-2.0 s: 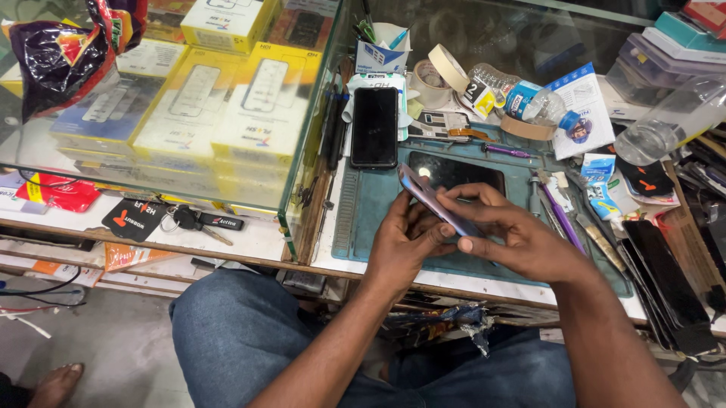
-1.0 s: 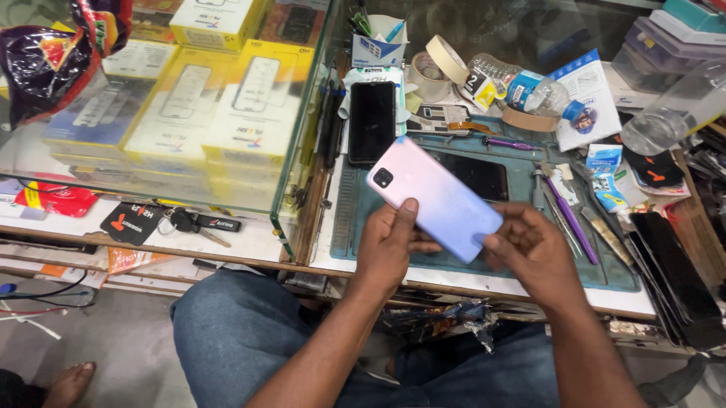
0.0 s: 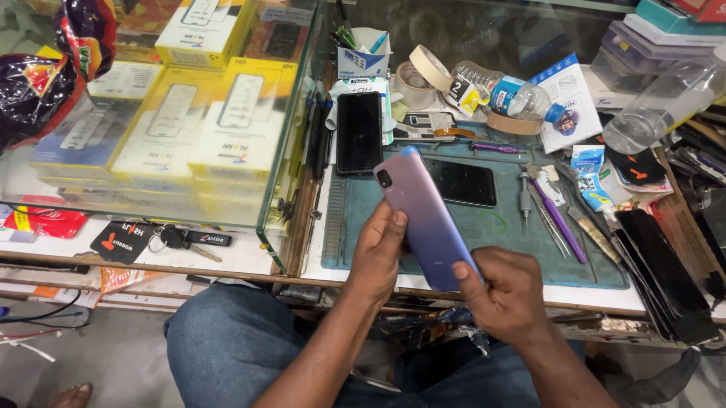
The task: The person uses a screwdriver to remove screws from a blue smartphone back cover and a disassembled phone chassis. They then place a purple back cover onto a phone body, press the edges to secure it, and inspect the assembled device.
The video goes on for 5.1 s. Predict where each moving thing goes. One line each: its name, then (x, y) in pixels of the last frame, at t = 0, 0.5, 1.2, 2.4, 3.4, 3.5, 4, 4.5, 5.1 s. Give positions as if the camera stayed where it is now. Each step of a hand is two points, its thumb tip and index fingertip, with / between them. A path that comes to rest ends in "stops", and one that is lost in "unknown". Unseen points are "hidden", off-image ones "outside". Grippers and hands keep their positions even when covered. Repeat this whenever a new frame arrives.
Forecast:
pink and blue gradient smartphone: (427, 219) (427, 237) (451, 307) (474, 304) (415, 253) (414, 256) (393, 228) (399, 218) (434, 190)
black-screen phone body with exposed internals: (454, 182) (454, 182) (454, 182) (454, 182) (449, 178) (458, 177) (492, 150) (449, 174) (439, 171)
left hand: (400, 212)/(419, 198) (406, 215)/(428, 200) (442, 279)/(444, 285) (439, 289)/(427, 300) (385, 248)/(375, 261) (384, 251)/(375, 261) (365, 244)/(364, 242) (375, 229)/(378, 236) (371, 189)/(415, 207)
right hand: (453, 264)/(473, 284) (436, 224)/(467, 257) (495, 255)/(491, 286) (511, 265)/(505, 287) (466, 208)/(458, 157) (479, 206)/(471, 155) (501, 188)/(505, 138) (458, 207)/(456, 149) (472, 187)/(470, 179)

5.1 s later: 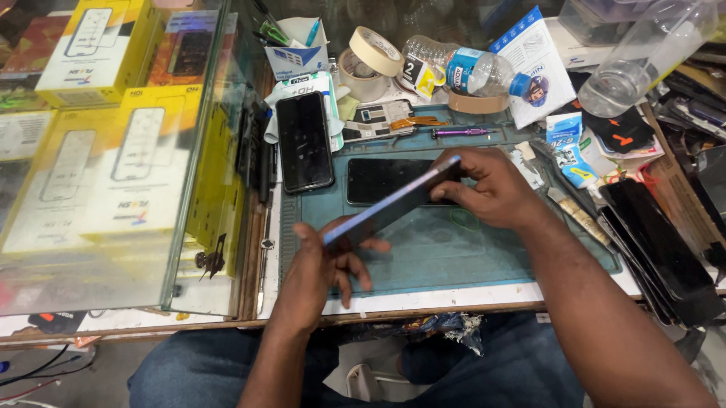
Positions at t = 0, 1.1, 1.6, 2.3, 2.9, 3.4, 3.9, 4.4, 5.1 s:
pink and blue gradient smartphone: (391, 204) (401, 205) (306, 191) (310, 186) (308, 188) (306, 183) (306, 183) (311, 182) (315, 184)
black-screen phone body with exposed internals: (391, 180) (391, 180) (441, 157) (440, 145) (428, 178) (416, 199) (414, 211) stops
green phone back cover with dark inner side: hidden hidden hidden (398, 236) (398, 236) (398, 236) (415, 193) (441, 189) (440, 193)
left hand: (312, 222)/(373, 226) (402, 249)/(360, 191) (305, 230)/(344, 221) (334, 225)/(346, 217) (329, 227)/(341, 213) (313, 230)/(337, 210) (314, 231)/(340, 217) (320, 231)/(339, 209) (321, 234)/(334, 201)
right hand: (437, 190)/(433, 182) (450, 159)/(425, 134) (437, 178)/(427, 142) (472, 129)/(432, 139) (448, 195)/(439, 170) (437, 211)/(440, 172) (433, 210)/(435, 196) (463, 186)/(459, 163) (463, 200)/(455, 168)

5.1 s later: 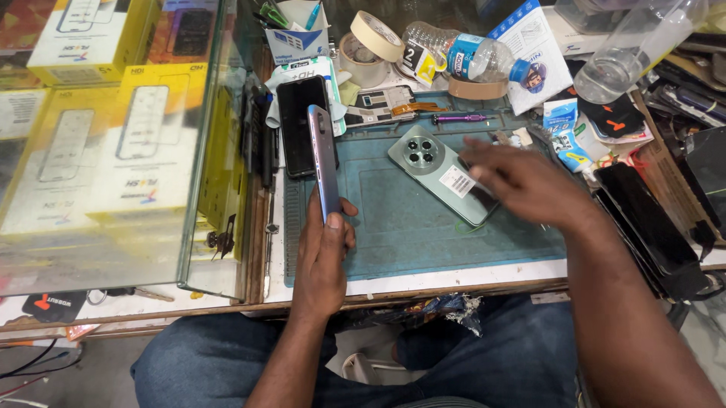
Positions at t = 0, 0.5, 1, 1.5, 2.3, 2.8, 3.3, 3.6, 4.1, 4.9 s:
pink and blue gradient smartphone: (323, 165) (324, 167) (326, 168) (326, 170) (322, 169) (331, 180) (338, 173) (345, 177) (346, 179) (340, 180)
black-screen phone body with exposed internals: (440, 181) (440, 181) (440, 181) (444, 187) (410, 161) (415, 171) stops
green phone back cover with dark inner side: (444, 176) (442, 178) (429, 174) (444, 178) hidden hidden hidden hidden hidden hidden
left hand: (331, 214)/(340, 183) (334, 214)/(338, 183) (335, 213)/(332, 176) (337, 215)/(335, 177) (331, 212)/(342, 186) (326, 217)/(354, 214) (349, 218)/(334, 173) (355, 224)/(340, 176) (355, 224)/(338, 178) (351, 227)/(334, 178)
right hand: (467, 182)/(458, 152) (437, 200)/(437, 152) (403, 200)/(403, 148) (443, 178)/(459, 141) (423, 172)/(414, 155) (425, 198)/(411, 184) (502, 187)/(504, 180) (484, 200)/(489, 198) (559, 150)/(558, 139) (553, 129)/(566, 124)

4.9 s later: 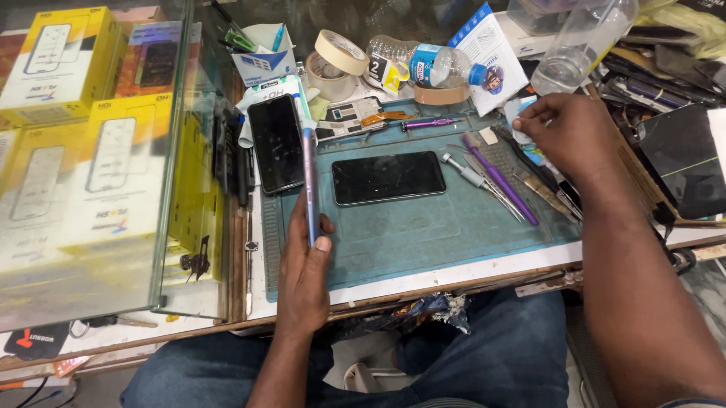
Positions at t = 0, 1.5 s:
pink and blue gradient smartphone: (310, 190) (286, 183)
left hand: (323, 236)/(305, 189) (304, 229)/(284, 186)
right hand: (515, 125)/(527, 120) (357, 144)/(334, 98)

